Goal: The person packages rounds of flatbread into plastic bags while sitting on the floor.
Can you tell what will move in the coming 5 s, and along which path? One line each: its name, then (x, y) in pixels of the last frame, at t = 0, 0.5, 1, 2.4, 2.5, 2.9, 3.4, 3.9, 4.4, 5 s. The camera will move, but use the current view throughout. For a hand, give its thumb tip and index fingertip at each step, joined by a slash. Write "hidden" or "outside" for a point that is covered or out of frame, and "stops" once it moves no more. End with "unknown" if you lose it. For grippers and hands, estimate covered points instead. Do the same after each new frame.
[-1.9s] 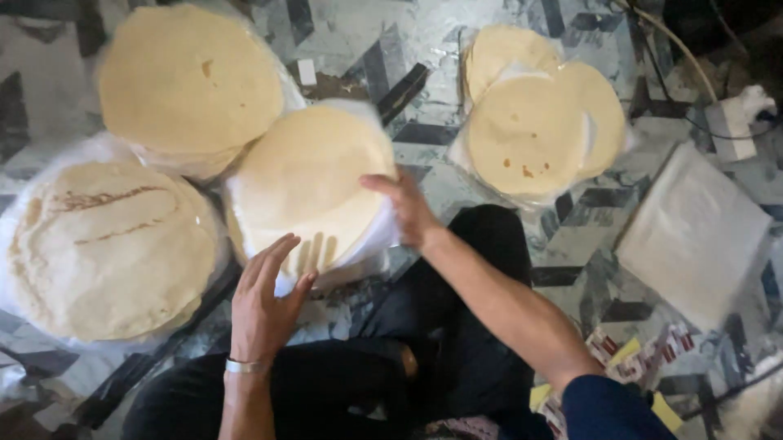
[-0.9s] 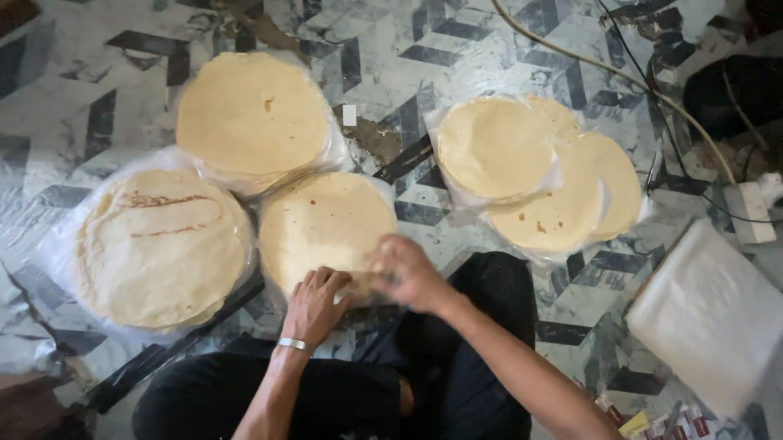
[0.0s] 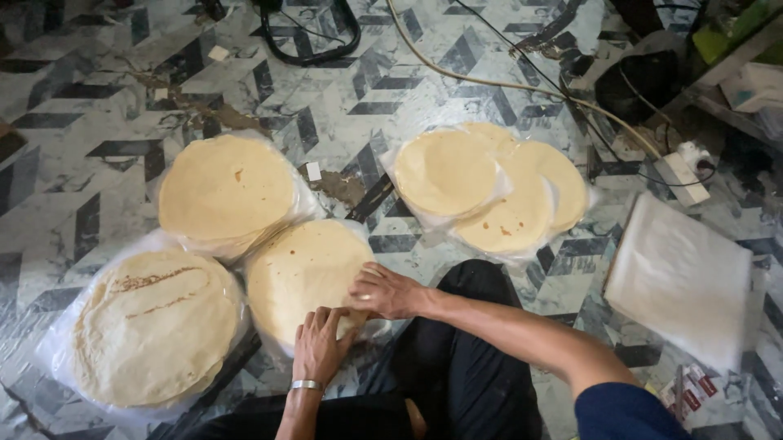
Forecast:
batch of flatbreads with plastic sheets: (311, 282) (311, 280) (310, 284) (310, 266) stops
left hand: (353, 332)/(346, 312) (338, 313)/(338, 311) (349, 322)/(340, 314) (338, 293)/(333, 300) (339, 297)/(336, 301) (342, 299)/(334, 297) (341, 302)/(334, 300) (345, 305)/(337, 299) (353, 320)/(343, 297) (346, 304)/(337, 292)
right hand: (369, 311)/(355, 304) (357, 313)/(357, 303) (358, 313)/(356, 307) (371, 310)/(369, 294) (377, 301)/(376, 292) (367, 315)/(359, 298) (362, 308)/(362, 296) (361, 307)/(362, 293) (366, 289)/(368, 286) (364, 286)/(367, 282)

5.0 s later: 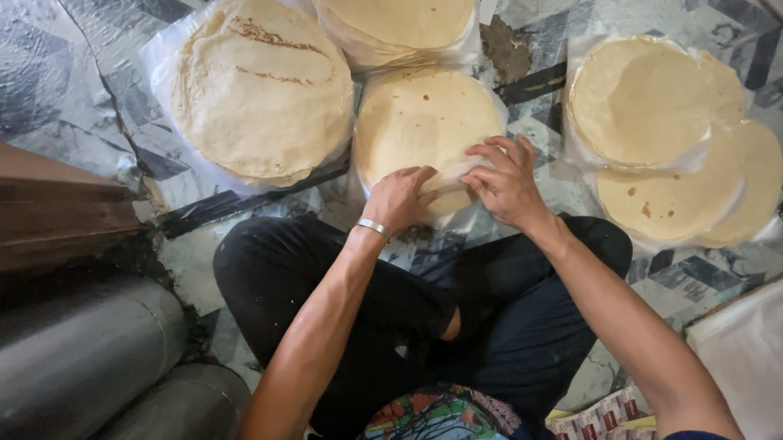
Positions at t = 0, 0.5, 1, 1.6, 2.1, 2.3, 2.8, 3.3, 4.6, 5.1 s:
left hand: (438, 195)/(433, 178) (435, 179)/(428, 173) (434, 189)/(430, 171) (427, 201)/(441, 167) (436, 189)/(432, 173) (436, 187)/(430, 172) (436, 193)/(432, 174) (436, 201)/(435, 175) stops
right hand: (466, 185)/(471, 182) (465, 208)/(472, 201) (454, 215)/(462, 196) (469, 187)/(474, 183) (457, 218)/(464, 199) (468, 211)/(474, 203) (463, 216)/(465, 204) (455, 217)/(460, 204) (457, 213)/(466, 204) (453, 214)/(459, 204)

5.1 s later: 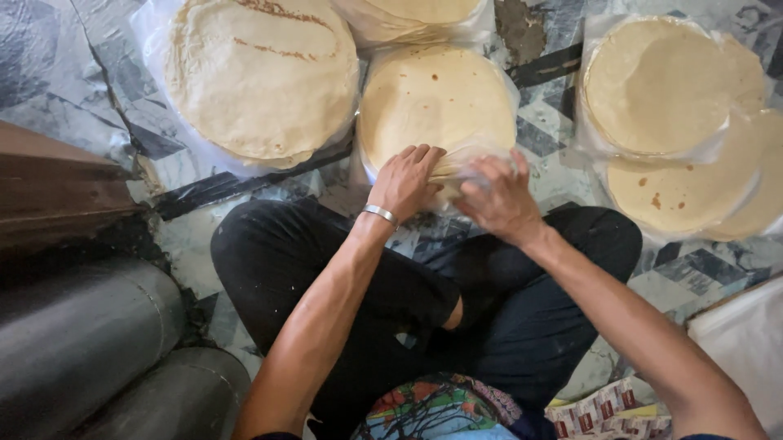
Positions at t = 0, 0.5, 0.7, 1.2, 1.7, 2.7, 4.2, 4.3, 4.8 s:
batch of flatbreads with plastic sheets: (437, 116) (438, 117) (440, 118) (438, 119) (437, 118) (449, 114) (711, 41) stops
left hand: (440, 188)/(442, 155) (439, 189)/(443, 154) (438, 188)/(443, 152) (440, 191)/(444, 155) (440, 191)/(441, 156) (448, 175)/(460, 152) (440, 201)/(444, 179) (435, 198)/(438, 183) (438, 184)/(436, 184)
right hand: (460, 199)/(467, 189) (462, 199)/(466, 187) (469, 197)/(472, 189) (468, 197)/(471, 191) (463, 199)/(467, 190) (545, 131)/(494, 121) (471, 184)/(479, 151) (472, 194)/(470, 165) (465, 186)/(472, 172)

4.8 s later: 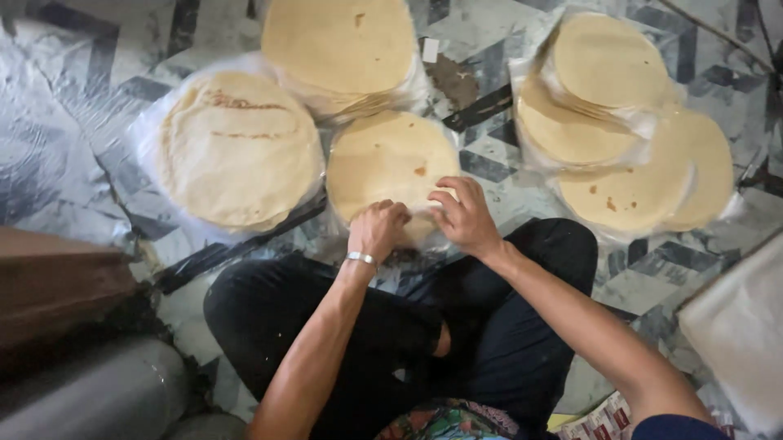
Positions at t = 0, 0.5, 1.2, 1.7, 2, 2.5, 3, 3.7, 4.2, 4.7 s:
left hand: (406, 218)/(405, 219) (413, 208)/(404, 213) (409, 212)/(399, 209) (405, 208)/(399, 204) (402, 201)/(394, 203) (416, 225)/(400, 209) (403, 198)/(394, 206) (404, 205)/(394, 206) (405, 206)/(395, 202) (404, 225)/(400, 204)
right hand: (428, 216)/(432, 203) (435, 204)/(439, 201) (436, 201)/(433, 191) (432, 221)/(439, 209) (434, 232)/(433, 214) (440, 196)/(444, 193) (421, 221)/(434, 206) (432, 234)/(432, 222) (425, 241)/(428, 219) (433, 204)/(439, 200)

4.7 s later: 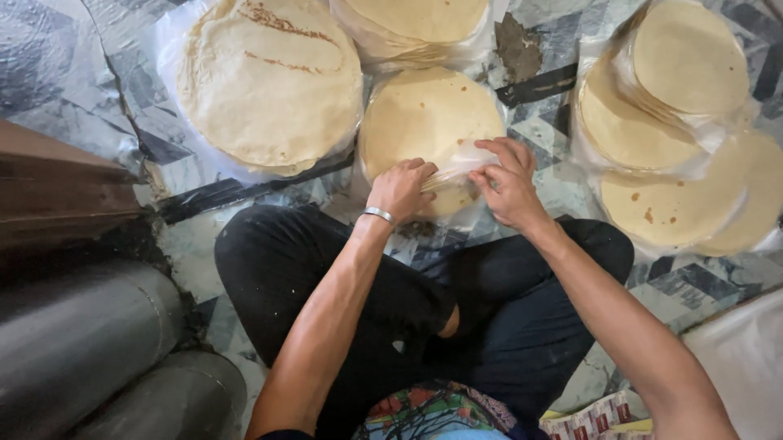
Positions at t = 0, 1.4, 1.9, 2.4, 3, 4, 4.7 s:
left hand: (434, 197)/(434, 174) (438, 195)/(431, 174) (440, 200)/(431, 173) (443, 209)/(430, 180) (414, 190)/(417, 173) (437, 212)/(427, 172) (438, 193)/(423, 172)
right hand: (471, 180)/(477, 177) (464, 188)/(469, 184) (465, 188)/(471, 180) (468, 194)/(474, 188) (466, 206)/(469, 198) (472, 192)/(478, 185) (466, 199)/(470, 193)

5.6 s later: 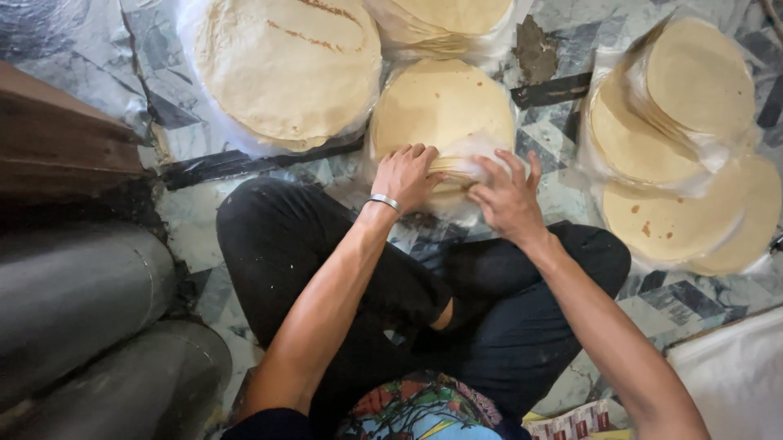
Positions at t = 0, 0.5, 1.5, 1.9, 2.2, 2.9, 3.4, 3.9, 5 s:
batch of flatbreads with plastic sheets: (443, 122) (441, 122) (442, 121) (440, 122) (440, 122) (440, 121) (442, 120) (451, 129) outside
left hand: (445, 178)/(433, 160) (441, 185)/(435, 158) (436, 189)/(433, 160) (441, 191)/(434, 160) (438, 187)/(433, 162) (439, 192)/(434, 161) (433, 176)/(441, 162) (442, 204)/(453, 183) (447, 184)/(448, 167)
right hand: (471, 201)/(477, 197) (454, 211)/(462, 194) (462, 195)/(471, 189) (464, 197)/(471, 194) (452, 203)/(459, 193) (461, 200)/(463, 195) (470, 193)/(475, 187) (533, 147)/(486, 137) (654, 132)/(641, 125)

